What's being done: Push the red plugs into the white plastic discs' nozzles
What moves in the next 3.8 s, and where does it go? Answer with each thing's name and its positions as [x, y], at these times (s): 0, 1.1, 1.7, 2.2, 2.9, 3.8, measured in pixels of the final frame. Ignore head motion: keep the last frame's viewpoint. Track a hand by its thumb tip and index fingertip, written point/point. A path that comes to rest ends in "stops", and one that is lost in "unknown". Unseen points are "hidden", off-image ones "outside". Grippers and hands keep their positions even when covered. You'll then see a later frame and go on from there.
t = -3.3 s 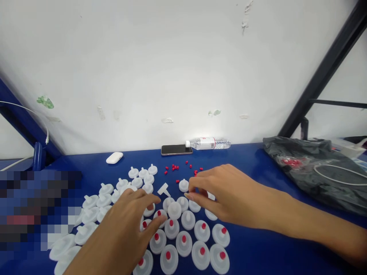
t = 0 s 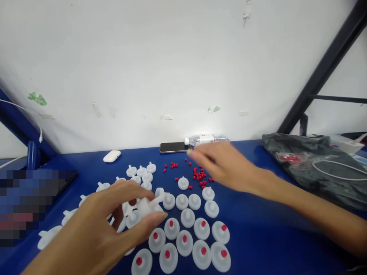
white plastic disc: [172, 228] [173, 226] [184, 191] [179, 191] [180, 203] [171, 213]
right hand: [194, 155]/[212, 170] [214, 178]/[236, 182] [180, 220]/[170, 197] [187, 204]/[175, 203] [178, 201]/[212, 206] [196, 210]/[218, 204]

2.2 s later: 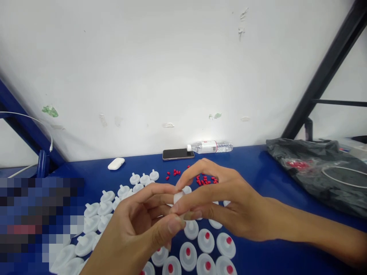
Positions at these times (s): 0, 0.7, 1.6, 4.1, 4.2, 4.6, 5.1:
white plastic disc: [181, 202] [183, 214] [175, 223] hidden hidden hidden hidden
white plastic disc: [206, 241] [206, 241] [206, 241] [176, 226] [176, 224] [184, 213] [204, 235]
left hand: [192, 212]/[182, 195] [191, 218]/[181, 215] [178, 214]/[183, 220] [184, 226]/[182, 204] [184, 226]/[182, 204] [188, 219]/[182, 187] [175, 208]/[179, 195]
right hand: [189, 215]/[177, 214] [181, 212]/[214, 216] [200, 220]/[222, 214] [195, 171]/[206, 173] [195, 176]/[204, 176] [190, 207]/[215, 212] [199, 233]/[225, 232]

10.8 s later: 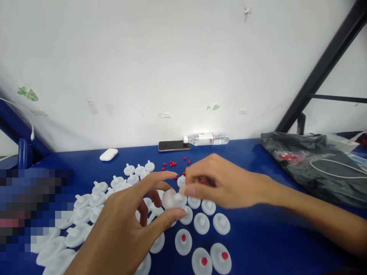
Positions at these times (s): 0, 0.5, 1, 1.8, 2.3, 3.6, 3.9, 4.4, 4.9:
white plastic disc: [173, 200] [233, 201] [237, 204] stops
white plastic disc: hidden [143, 230] [143, 228] [192, 207] [201, 145] [248, 240] [244, 242] stops
white plastic disc: [157, 242] [157, 242] [157, 242] [157, 242] [157, 242] [157, 239] [159, 229] [195, 202] [208, 149]
small red plug: [155, 235] [155, 235] [155, 235] [155, 235] [155, 235] [156, 236] [154, 226] [182, 205] [161, 191]
left hand: [178, 205]/[173, 179] [143, 212]/[141, 203] [138, 215]/[134, 227] [180, 201]/[183, 214] unknown
right hand: [182, 191]/[202, 197] [237, 193]/[256, 202] [225, 190]/[251, 191] [185, 224]/[191, 216] [200, 153]/[199, 146] [260, 245]/[253, 254] [239, 228]/[232, 232] [188, 224]/[188, 214] [202, 153]/[197, 144]

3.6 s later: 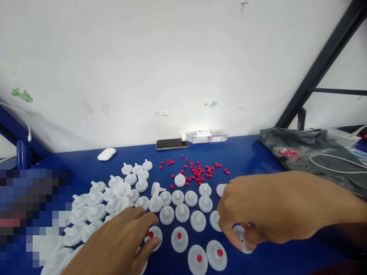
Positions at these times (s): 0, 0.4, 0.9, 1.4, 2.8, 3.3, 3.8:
white plastic disc: [154, 238] [155, 228] [188, 201] [201, 148] [265, 236] stops
white plastic disc: [179, 239] [179, 239] [179, 239] [179, 239] hidden [198, 220] [223, 159]
small red plug: [151, 235] [149, 226] [175, 205] [156, 191] hidden hidden hidden
left hand: [149, 227]/[155, 227] [150, 220]/[153, 229] [178, 209]/[178, 207] [158, 189]/[160, 189] unknown
right hand: [255, 243]/[248, 252] [233, 227]/[227, 230] [181, 224]/[181, 214] [196, 152]/[191, 143] [208, 247]/[193, 200] [212, 226]/[206, 232] [224, 158]/[216, 153]

